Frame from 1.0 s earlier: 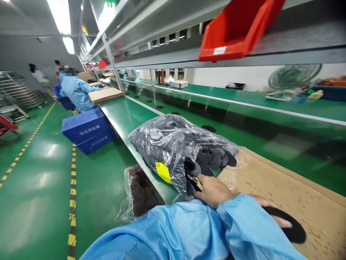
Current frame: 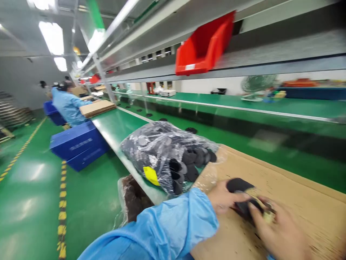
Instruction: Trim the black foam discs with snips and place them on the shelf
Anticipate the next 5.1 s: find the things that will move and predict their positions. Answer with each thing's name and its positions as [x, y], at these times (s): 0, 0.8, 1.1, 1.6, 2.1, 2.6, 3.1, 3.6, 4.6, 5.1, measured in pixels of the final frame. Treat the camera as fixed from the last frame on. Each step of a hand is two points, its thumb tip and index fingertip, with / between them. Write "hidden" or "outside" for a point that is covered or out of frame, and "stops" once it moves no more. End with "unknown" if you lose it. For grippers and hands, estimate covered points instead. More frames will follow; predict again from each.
small metal snips: [263, 207] [307, 233] [271, 226] [281, 221] [280, 218] [290, 220] [274, 221] [275, 224] [304, 223] [321, 233]
black foam disc piece: [240, 186] [221, 186] [223, 189] [228, 192] [227, 194] [230, 196] [224, 193] [225, 194] [219, 142] [219, 142]
left hand: [252, 198]/[245, 186] [248, 190]/[249, 195] [250, 198]/[248, 197] [261, 207]/[252, 192] [259, 207]/[256, 197] [262, 211]/[255, 199] [249, 194]/[250, 197] [253, 200]/[253, 200] [268, 154]/[265, 145] [344, 181]/[329, 174]
right hand: [250, 202]/[249, 195] [286, 217]/[285, 214] [269, 224]/[259, 208] [265, 212]/[264, 210] [263, 210]/[263, 205] [264, 209]/[271, 211] [259, 211]/[257, 204] [263, 213]/[257, 208] [294, 211]/[288, 209] [313, 221]/[302, 215]

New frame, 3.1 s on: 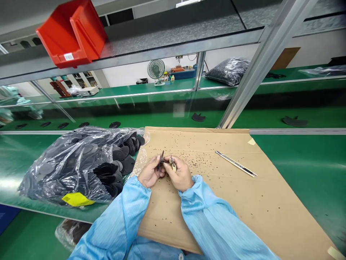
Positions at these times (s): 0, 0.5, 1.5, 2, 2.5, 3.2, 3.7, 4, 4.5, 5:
small metal snips: [173, 164] [173, 166] [186, 154] [192, 154] [190, 153] [173, 161] stops
black foam disc piece: [161, 161] [162, 161] [147, 124] stops
black foam disc piece: [198, 118] [198, 118] [198, 118] [204, 114] [197, 109] [155, 158] [153, 158] [155, 158] stops
left hand: [160, 156]/[164, 157] [161, 159]/[165, 158] [170, 120]/[168, 116] [199, 120]/[196, 119] [181, 113]/[175, 107] [157, 153]/[155, 149] [158, 153]/[156, 149] [158, 154]/[156, 150] [158, 154]/[157, 150] [161, 155]/[158, 149]
right hand: [166, 163]/[165, 160] [167, 163]/[164, 163] [181, 151]/[180, 151] [188, 151]/[185, 150] [184, 149]/[182, 150] [173, 161]/[171, 160] [171, 163]/[169, 162] [176, 165]/[170, 161] stops

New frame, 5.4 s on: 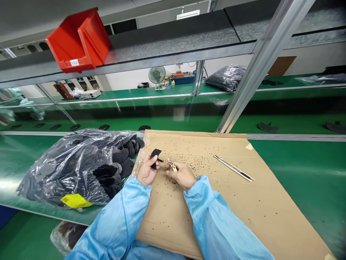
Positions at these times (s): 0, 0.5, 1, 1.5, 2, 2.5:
small metal snips: [172, 165] [174, 163] [166, 169] [165, 171] [165, 172] [169, 169]
black foam disc piece: [155, 157] [157, 156] [154, 164] [157, 164] stops

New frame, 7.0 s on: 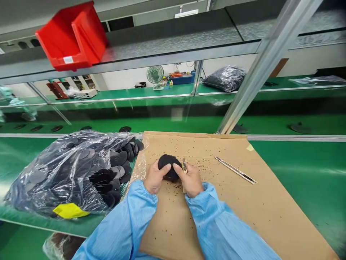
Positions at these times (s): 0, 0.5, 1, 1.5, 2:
small metal snips: [184, 167] [184, 168] [180, 174] [182, 170] [187, 165]
black foam disc piece: [170, 167] [166, 164] [169, 167] [167, 163] [165, 126]
left hand: [172, 165]/[171, 159] [168, 162]/[167, 159] [168, 164]/[171, 161] [168, 161]/[166, 156] [163, 130]/[166, 123]
right hand: [174, 164]/[174, 167] [174, 168]/[172, 163] [174, 171]/[170, 170] [176, 166]/[174, 164] [180, 163]/[178, 161]

